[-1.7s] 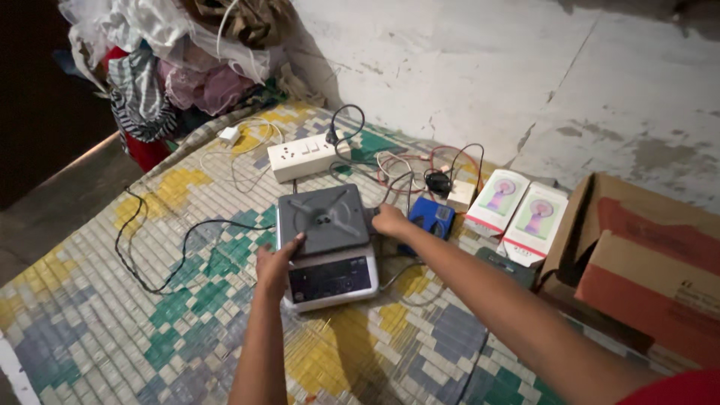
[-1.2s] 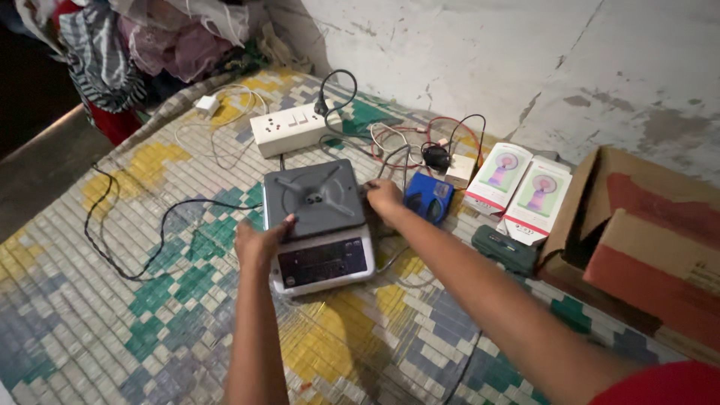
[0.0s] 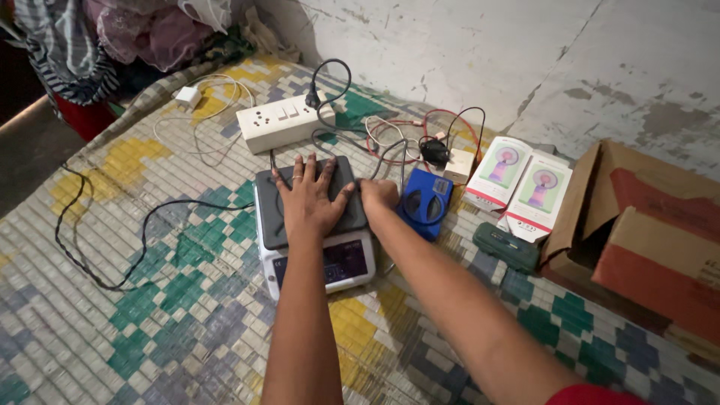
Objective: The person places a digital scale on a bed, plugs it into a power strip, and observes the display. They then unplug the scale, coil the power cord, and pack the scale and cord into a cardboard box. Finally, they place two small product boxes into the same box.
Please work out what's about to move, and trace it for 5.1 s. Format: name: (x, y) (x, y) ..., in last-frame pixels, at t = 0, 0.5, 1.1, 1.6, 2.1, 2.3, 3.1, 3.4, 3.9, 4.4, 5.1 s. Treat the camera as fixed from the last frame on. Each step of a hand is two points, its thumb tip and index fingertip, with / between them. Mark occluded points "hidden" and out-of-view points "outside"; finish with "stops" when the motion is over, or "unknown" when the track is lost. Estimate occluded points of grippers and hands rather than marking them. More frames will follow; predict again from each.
white digital scale with grey top: (314, 225) (315, 229) (311, 226) (312, 229) (312, 230) (312, 229) (315, 226) (282, 229) (276, 224) (273, 229) (265, 233)
dark grey power cord: (377, 155) (377, 156) (375, 159) (377, 158) (376, 159) (376, 159) (379, 160) (367, 156) (364, 162) (366, 170) (364, 170)
left hand: (353, 186)/(331, 158) (355, 191)/(336, 160) (352, 190)/(333, 160) (354, 190)/(334, 160) (354, 191)/(333, 160) (353, 191)/(334, 161) (360, 187)/(336, 158) (304, 157)/(276, 137) (281, 152)/(254, 136) (288, 157)/(264, 142) (289, 157)/(271, 145)
right hand: (362, 181)/(369, 190) (366, 177)/(371, 193) (372, 181)/(371, 190) (362, 176)/(358, 184) (370, 185)/(365, 186) (370, 185)/(365, 186) (368, 187)/(364, 191) (318, 167)/(324, 174) (297, 159)/(307, 171) (301, 154)/(316, 168) (309, 154)/(318, 163)

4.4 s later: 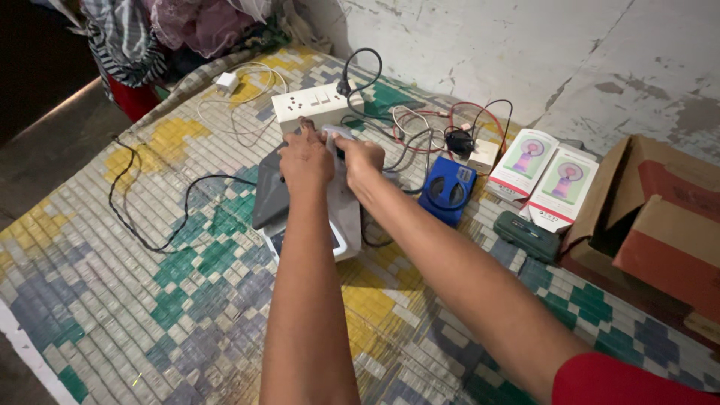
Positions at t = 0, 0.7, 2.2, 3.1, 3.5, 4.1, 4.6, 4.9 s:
white digital scale with grey top: (309, 199) (302, 202) (297, 196) (318, 205) (336, 208) (347, 206) stops
dark grey power cord: (396, 152) (394, 153) (392, 148) (413, 154) (433, 141) (427, 137) (405, 134) (370, 122)
left hand: (326, 133)/(304, 119) (326, 134)/(310, 123) (313, 129)/(293, 114) (363, 144)/(339, 124) (385, 161)/(373, 139) (353, 154)/(335, 132) (314, 140)/(313, 143) (314, 143)/(323, 121)
right hand: (335, 134)/(348, 148) (342, 135)/(350, 144) (330, 137)/(346, 147) (419, 99)/(428, 124) (455, 104)/(463, 126) (434, 74)/(433, 83) (383, 87)/(396, 93) (351, 71)/(352, 66)

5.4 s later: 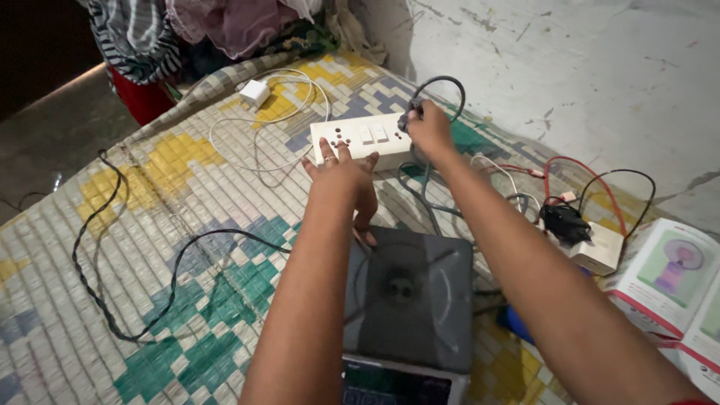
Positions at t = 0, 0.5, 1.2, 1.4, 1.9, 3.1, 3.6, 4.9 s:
dark grey power cord: (426, 174) (419, 172) (513, 228) (591, 253) (650, 282) (626, 298) outside (627, 265)
left hand: (361, 232)/(374, 151) (358, 221)/(379, 146) (360, 201)/(391, 155) (408, 228)/(414, 148) (638, 242)/(616, 135) (626, 126)/(643, 152) unknown
right hand: (409, 108)/(415, 104) (398, 90)/(414, 99) (489, 113)/(486, 145) (575, 117)/(577, 155) outside (666, 302)/(601, 232) unknown

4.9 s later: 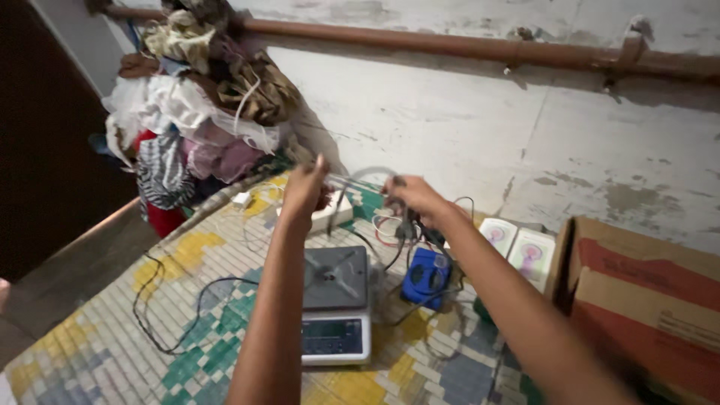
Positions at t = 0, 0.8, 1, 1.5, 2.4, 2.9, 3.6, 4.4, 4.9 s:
dark grey power cord: (399, 219) (384, 247) (384, 251) (359, 229) (361, 231) (366, 217) (349, 217) (288, 218) (348, 231)
left hand: (322, 156)/(329, 173) (373, 240)/(361, 226) (367, 237)/(372, 236) (324, 198)/(333, 194) (339, 207)/(350, 212) (363, 207)/(377, 221) (350, 197)/(355, 210) (286, 184)/(290, 195) (352, 210)/(358, 239)
right hand: (384, 182)/(381, 192) (364, 194)/(364, 207) (371, 190)/(368, 206) (374, 225)/(368, 230) (392, 207)/(394, 205) (385, 179)/(390, 177) (352, 252)/(348, 238) (357, 267)/(351, 260) (371, 206)/(371, 198)

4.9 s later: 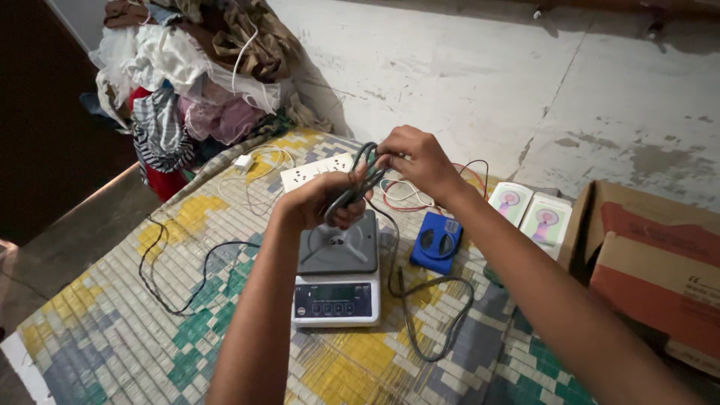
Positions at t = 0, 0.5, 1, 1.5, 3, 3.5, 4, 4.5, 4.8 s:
dark grey power cord: (354, 189) (359, 196) (373, 190) (376, 185) (357, 193) (339, 173) (349, 177) (366, 182) (363, 184)
left hand: (359, 166)/(365, 197) (364, 194)/(364, 208) (384, 185)/(396, 191) (386, 177)/(390, 171) (370, 196)/(371, 209) (349, 166)/(359, 165) (344, 166)/(356, 164) (379, 185)/(378, 172) (377, 189)/(375, 189)
right hand: (379, 161)/(379, 152) (388, 166)/(411, 145) (392, 174)/(390, 173) (398, 141)/(381, 162) (389, 168)/(405, 179) (350, 167)/(351, 167) (351, 161)/(347, 162) (364, 158)/(364, 151) (371, 149)/(382, 143)

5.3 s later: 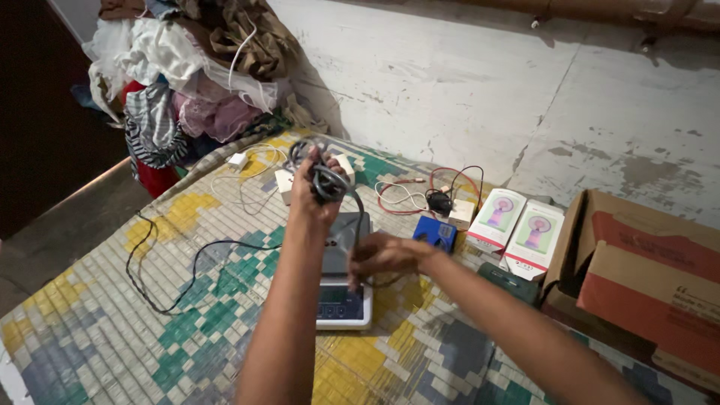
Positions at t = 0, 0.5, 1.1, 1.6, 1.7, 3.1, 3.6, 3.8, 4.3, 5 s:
dark grey power cord: (322, 180) (347, 196) (358, 205) (329, 182) (330, 183) (362, 202) (368, 203) (365, 213) (336, 193) (370, 199)
left hand: (311, 146)/(321, 152) (357, 200)/(357, 212) (367, 202)/(374, 206) (338, 180)/(341, 172) (339, 178)/(340, 169) (367, 186)/(380, 191) (381, 199)/(388, 204) (378, 214)/(387, 214) (346, 182)/(347, 176) (360, 185)/(346, 179)
right hand: (355, 271)/(354, 273) (400, 185)/(430, 191) (396, 152)/(384, 158) (355, 194)/(346, 171) (356, 193)/(350, 173) (400, 182)/(378, 154) (401, 173)/(383, 155) (406, 172)/(386, 166) (355, 186)/(349, 183) (363, 194)/(346, 199)

